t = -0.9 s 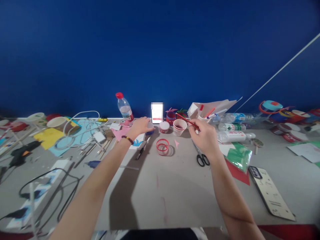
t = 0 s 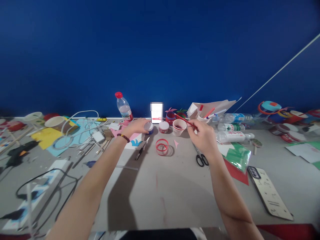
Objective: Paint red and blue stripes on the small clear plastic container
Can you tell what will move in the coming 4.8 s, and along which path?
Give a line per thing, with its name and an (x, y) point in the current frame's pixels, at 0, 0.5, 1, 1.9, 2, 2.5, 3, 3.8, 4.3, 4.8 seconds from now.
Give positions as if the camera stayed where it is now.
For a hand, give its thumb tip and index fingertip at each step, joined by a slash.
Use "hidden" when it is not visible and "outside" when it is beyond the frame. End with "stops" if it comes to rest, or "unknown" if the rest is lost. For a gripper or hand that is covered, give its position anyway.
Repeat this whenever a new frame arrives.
red paintbrush: (187, 121) (187, 122) (186, 121) (246, 121) (249, 124) (237, 123) (211, 121) (210, 121) (214, 121) (216, 123)
white jar lid: (149, 126) (150, 118) (139, 127) (137, 131) (139, 131) hidden hidden (140, 131) stops
left hand: (149, 132)/(151, 123) (152, 120)/(150, 118) (142, 132)/(143, 122) (140, 137)/(135, 117) (142, 137)/(135, 116) (151, 133)/(138, 117) (153, 133)/(143, 118) (154, 147)/(157, 147) (159, 148)/(160, 150) (159, 145)/(159, 148)
right hand: (191, 127)/(187, 125) (190, 127)/(186, 125) (190, 127)/(186, 125) (239, 117)/(218, 122) (253, 119)/(225, 122) (245, 116)/(225, 121) (213, 115)/(210, 120) (208, 116)/(206, 120) (208, 116)/(207, 120) (208, 116)/(204, 119)

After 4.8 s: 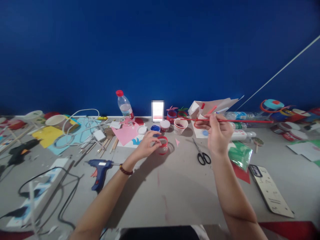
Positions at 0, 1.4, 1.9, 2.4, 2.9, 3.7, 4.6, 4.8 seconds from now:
red paintbrush: (220, 121) (176, 141) (175, 138) (174, 137) (173, 142) (175, 139) stops
left hand: (161, 143)/(161, 146) (152, 136)/(152, 140) (156, 160)/(149, 131) (162, 165)/(149, 131) (158, 158)/(153, 139) (158, 158)/(152, 142) (163, 167)/(139, 147) (163, 166)/(140, 151)
right hand: (212, 114)/(207, 117) (169, 155)/(165, 138) (168, 153)/(166, 137) (167, 156)/(167, 138) (165, 157)/(163, 140) (169, 159)/(167, 137) (169, 154)/(168, 139) (169, 153)/(169, 138)

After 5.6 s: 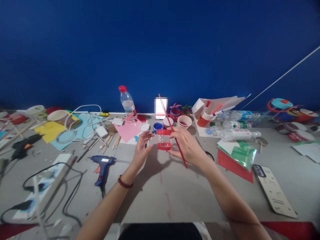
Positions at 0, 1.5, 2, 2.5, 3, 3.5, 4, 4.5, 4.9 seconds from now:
red paintbrush: (173, 130) (199, 124) (199, 120) (186, 111) (182, 114) (175, 114) (172, 116) (172, 116) (169, 116)
clear plastic container with red stripes: (164, 140) (156, 145) (155, 148) (154, 145) (150, 136) stops
left hand: (153, 145)/(149, 133) (151, 144)/(160, 141) (149, 147)/(159, 143) (149, 144)/(157, 142) (146, 135)/(152, 133) stops
right hand: (169, 149)/(169, 138) (203, 120)/(196, 123) (188, 120)/(184, 120) (178, 104)/(169, 106) (170, 114)/(166, 116) (166, 117)/(163, 121) (164, 120)/(161, 123) stops

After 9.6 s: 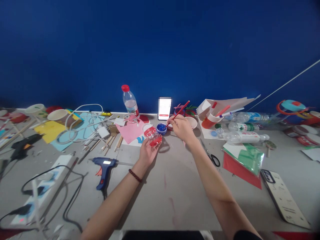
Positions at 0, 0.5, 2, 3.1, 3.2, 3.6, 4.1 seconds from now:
red paintbrush: (177, 115) (178, 114) (199, 127) (208, 133) (206, 133) (206, 130) (207, 139)
clear plastic container with red stripes: (154, 137) (153, 137) (161, 142) stops
left hand: (149, 136)/(154, 135) (150, 136)/(154, 134) (158, 142)/(162, 140) (162, 141)/(165, 140) (162, 141)/(164, 141) (161, 140)/(163, 141) (163, 141)/(166, 139)
right hand: (169, 120)/(166, 124) (171, 118)/(168, 124) (189, 127)/(188, 129) (185, 136)/(181, 138) (185, 135)/(181, 137) (188, 130)/(186, 134) (184, 138)/(180, 140)

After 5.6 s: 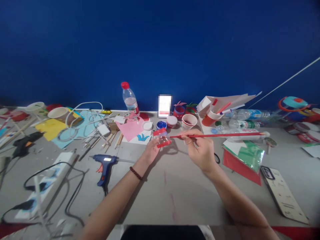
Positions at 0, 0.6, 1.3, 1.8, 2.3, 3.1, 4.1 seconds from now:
red paintbrush: (207, 135) (205, 127) (205, 134) (206, 126) (205, 137) (205, 128) (205, 129)
right hand: (184, 136)/(180, 139) (187, 129)/(184, 132) (182, 136)/(178, 139) (187, 129)/(184, 131) (181, 138)/(177, 141) (185, 131)/(183, 134) (183, 133)/(181, 136)

